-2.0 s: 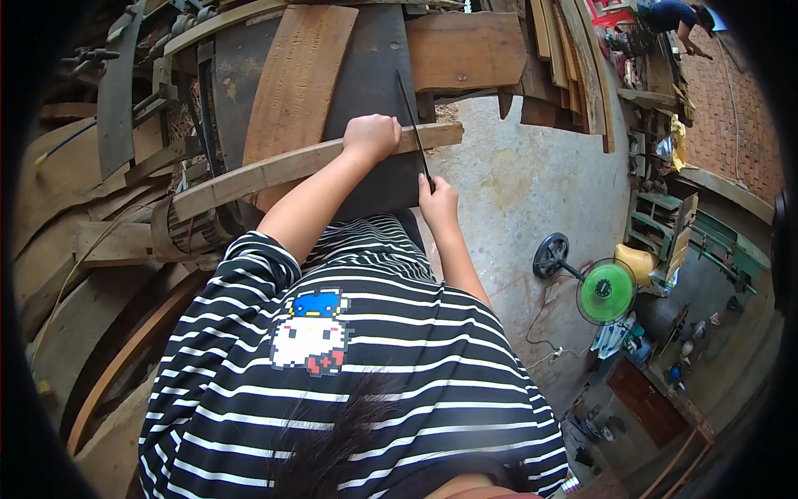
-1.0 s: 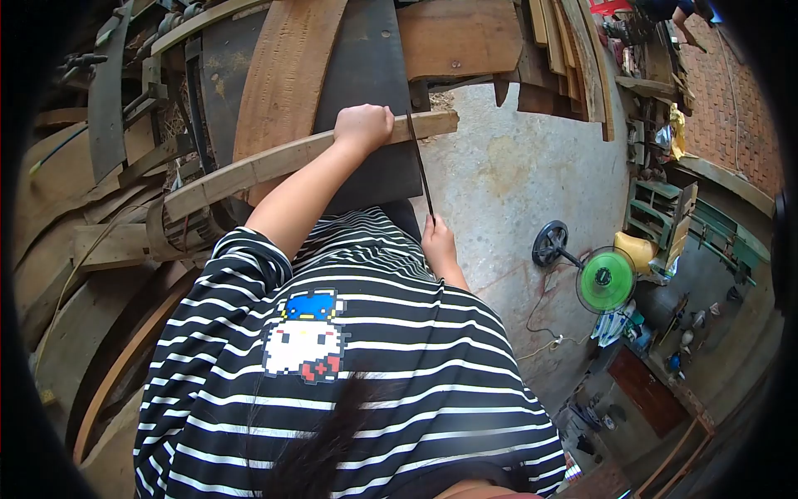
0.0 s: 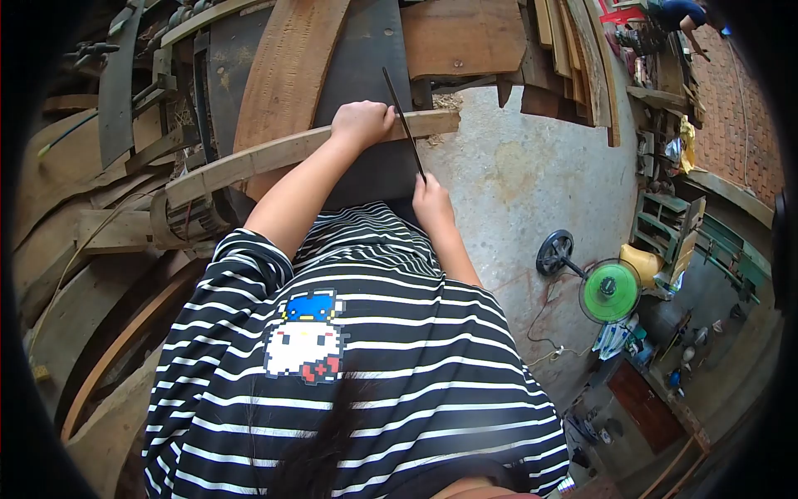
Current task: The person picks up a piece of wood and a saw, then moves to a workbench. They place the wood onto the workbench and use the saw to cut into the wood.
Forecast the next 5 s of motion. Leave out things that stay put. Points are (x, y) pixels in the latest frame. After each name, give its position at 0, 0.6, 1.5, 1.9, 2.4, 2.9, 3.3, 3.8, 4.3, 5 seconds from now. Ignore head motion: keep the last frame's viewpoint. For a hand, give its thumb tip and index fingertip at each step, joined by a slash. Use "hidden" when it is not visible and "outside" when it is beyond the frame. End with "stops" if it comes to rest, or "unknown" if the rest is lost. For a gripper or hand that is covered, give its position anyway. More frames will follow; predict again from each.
long curved wooden slat: (311, 143) (311, 143) (311, 142) (310, 143) (310, 143) (307, 142) (311, 140) (325, 102) (299, 132) (391, 63)
thin dark hand saw blade: (404, 124) (409, 121) (416, 139) (408, 112) (417, 162) (419, 168) (422, 160) (500, 173) (534, 81) (541, 71)
left hand: (393, 110)/(376, 120) (393, 109)/(379, 120) (395, 109)/(379, 120) (395, 110)/(379, 120) (395, 110)/(379, 120) (394, 107)/(379, 115) (394, 101)/(382, 107) (372, 66)/(358, 78) (275, 106)/(295, 124) (440, 39)/(421, 46)
right hand: (419, 177)/(421, 183) (416, 174)/(419, 180) (422, 194)/(423, 197) (417, 167)/(416, 174) (419, 202)/(420, 206) (423, 218)/(425, 216) (426, 215)/(426, 218) (448, 210)/(444, 213) (473, 99)/(476, 113) (493, 84)/(486, 99)

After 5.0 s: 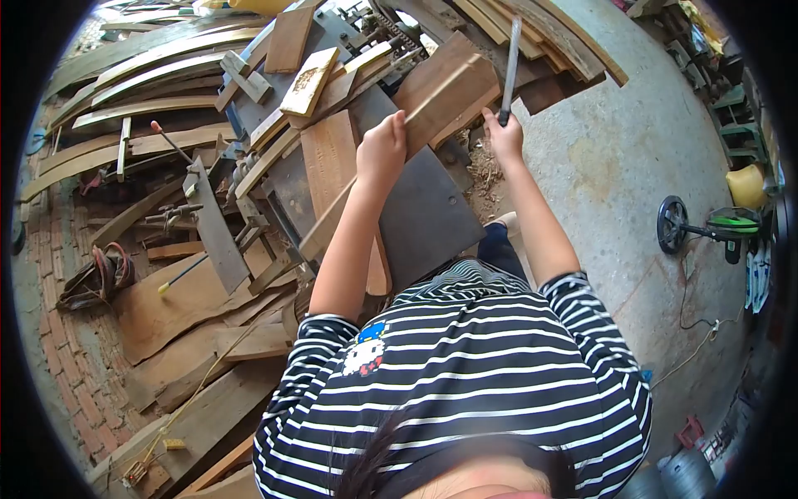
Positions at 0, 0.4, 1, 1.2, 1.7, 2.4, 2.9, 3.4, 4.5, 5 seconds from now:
long curved wooden slat: (384, 152) (367, 146) (354, 160) stops
thin dark hand saw blade: (511, 70) (537, 152) (434, 135) (436, 138) (427, 124) (432, 134) (432, 132) stops
left hand: (400, 115)/(399, 125) (403, 95)/(398, 110) (392, 113)/(390, 127) stops
right hand: (486, 110)/(492, 125) (523, 207)/(516, 209) (458, 172)/(465, 175) (462, 178)/(468, 180) (452, 166)/(459, 166) (455, 173)/(464, 180) (456, 167)/(464, 174) (453, 160)/(460, 167) (449, 154)/(457, 161) (451, 160)/(459, 167)

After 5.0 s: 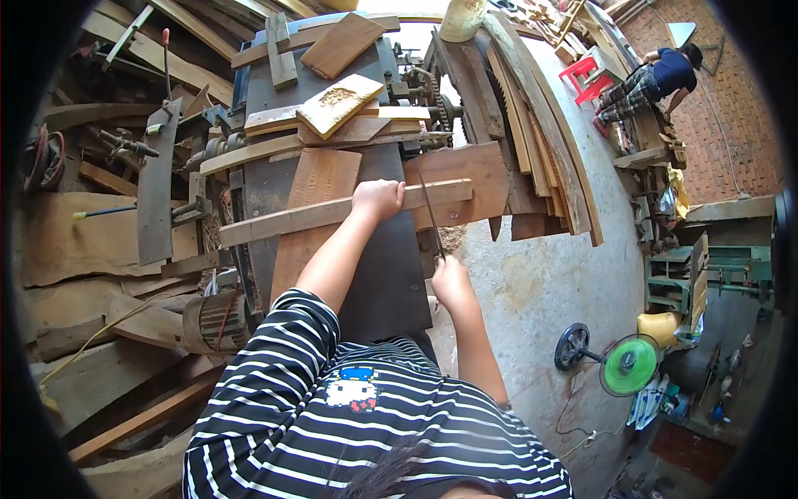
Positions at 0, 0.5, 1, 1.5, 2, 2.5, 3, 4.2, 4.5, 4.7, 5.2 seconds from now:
thin dark hand saw blade: (431, 216) (432, 214) (429, 208) (430, 207) (424, 190) (424, 189) (425, 189) (420, 181) (430, 215) (425, 221) (425, 201)
right hand: (438, 255)/(439, 263) (440, 251)/(442, 258) (438, 249)/(438, 256) (438, 252)/(440, 258) (432, 232)/(434, 239) (431, 230)/(434, 237) (433, 230)/(436, 237) (431, 225)/(433, 232) (435, 258)/(437, 266) (429, 260)/(431, 268) (429, 241)/(432, 248)

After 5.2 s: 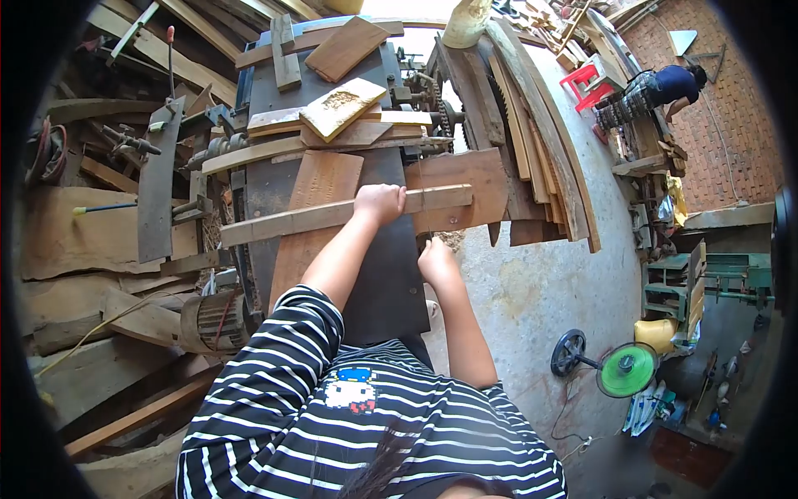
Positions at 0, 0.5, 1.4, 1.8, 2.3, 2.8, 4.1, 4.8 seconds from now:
thin dark hand saw blade: (425, 206) (430, 203) (430, 208) (421, 180) (426, 198) (431, 218) (428, 210) (427, 188)
right hand: (429, 245)/(431, 252) (443, 245)/(444, 251) (439, 247)/(440, 252) (429, 220)/(430, 229) (435, 238)/(434, 245) (440, 260)/(441, 267) (435, 251)/(434, 256) (429, 243)/(428, 245)

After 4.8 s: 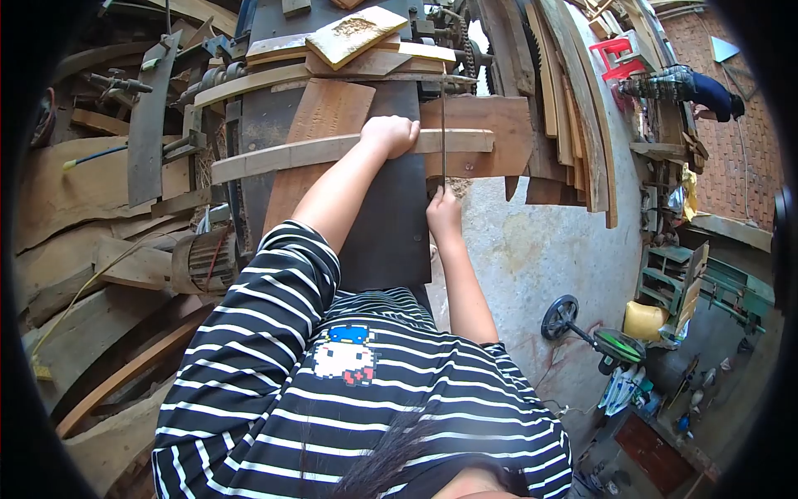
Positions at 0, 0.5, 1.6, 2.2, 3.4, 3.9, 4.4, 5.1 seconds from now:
thin dark hand saw blade: (444, 128) (443, 138) (448, 192) (442, 192) (457, 191) (462, 186) (445, 187) (476, 152)
right hand: (440, 189)/(439, 190) (443, 191)/(441, 194) (446, 241)/(445, 241) (438, 243)/(438, 245) (455, 234)/(455, 234) (455, 233)/(455, 232) (446, 240)/(447, 239) (469, 205)/(470, 205)

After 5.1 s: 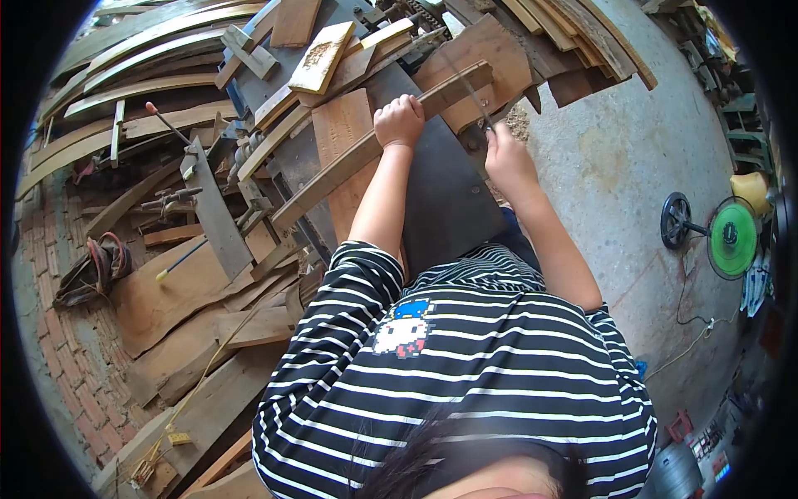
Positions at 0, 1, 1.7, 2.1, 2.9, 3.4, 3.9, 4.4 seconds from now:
thin dark hand saw blade: (465, 85) (459, 88) (463, 81) (459, 114) (466, 128) (472, 135) (466, 129) (451, 108)
right hand: (489, 134)/(494, 134) (487, 128)/(491, 131) (484, 133)/(489, 140) (486, 158)/(490, 162) (489, 174)/(495, 179) (499, 177)/(501, 177) (493, 171)/(497, 175) (465, 131)/(470, 135)

